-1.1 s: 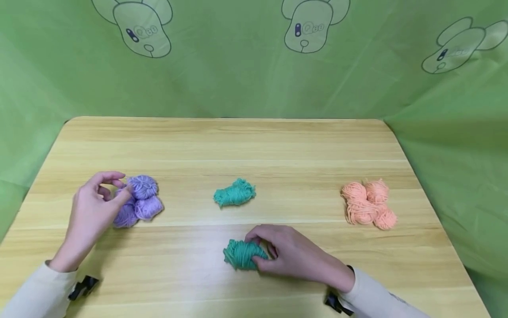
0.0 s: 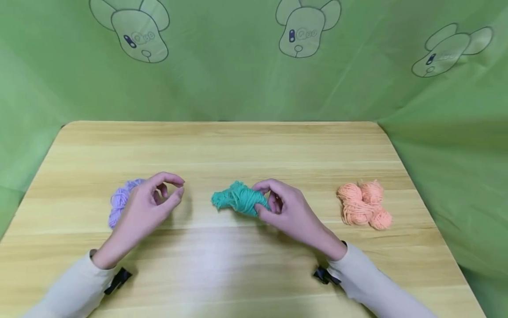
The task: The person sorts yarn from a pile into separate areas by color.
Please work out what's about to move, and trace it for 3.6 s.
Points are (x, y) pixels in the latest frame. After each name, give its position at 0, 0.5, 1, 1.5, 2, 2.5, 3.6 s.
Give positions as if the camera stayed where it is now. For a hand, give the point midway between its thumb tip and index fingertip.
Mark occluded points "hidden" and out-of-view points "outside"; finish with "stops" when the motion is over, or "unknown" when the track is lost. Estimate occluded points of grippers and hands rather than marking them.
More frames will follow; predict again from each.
thick teal yarn bundle: (248, 201) (247, 177) (245, 154) (246, 143) (248, 147) stops
slim teal yarn bundle: (225, 199) (225, 199) (225, 199) (225, 199) (231, 195) (231, 193) (231, 144)
left hand: (198, 188) (222, 196) (230, 195) (236, 195) (237, 200) (236, 199) (236, 155)
right hand: (267, 199) (266, 176) (263, 153) (264, 142) (266, 143) (270, 147) (287, 196)

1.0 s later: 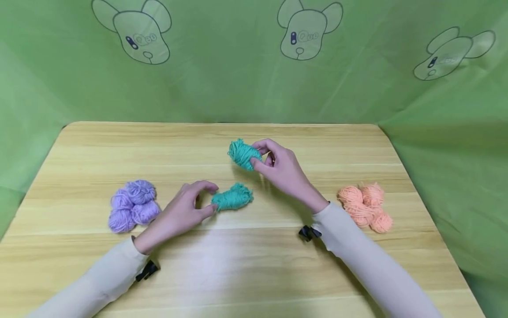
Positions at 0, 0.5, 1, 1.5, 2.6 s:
thick teal yarn bundle: (245, 155) (247, 145) (249, 148) stops
slim teal yarn bundle: (233, 198) (233, 198) (232, 197) (232, 195) (232, 146)
left hand: (230, 197) (236, 197) (238, 201) (237, 201) (237, 156)
right hand: (264, 155) (265, 144) (266, 145) (271, 149) (287, 198)

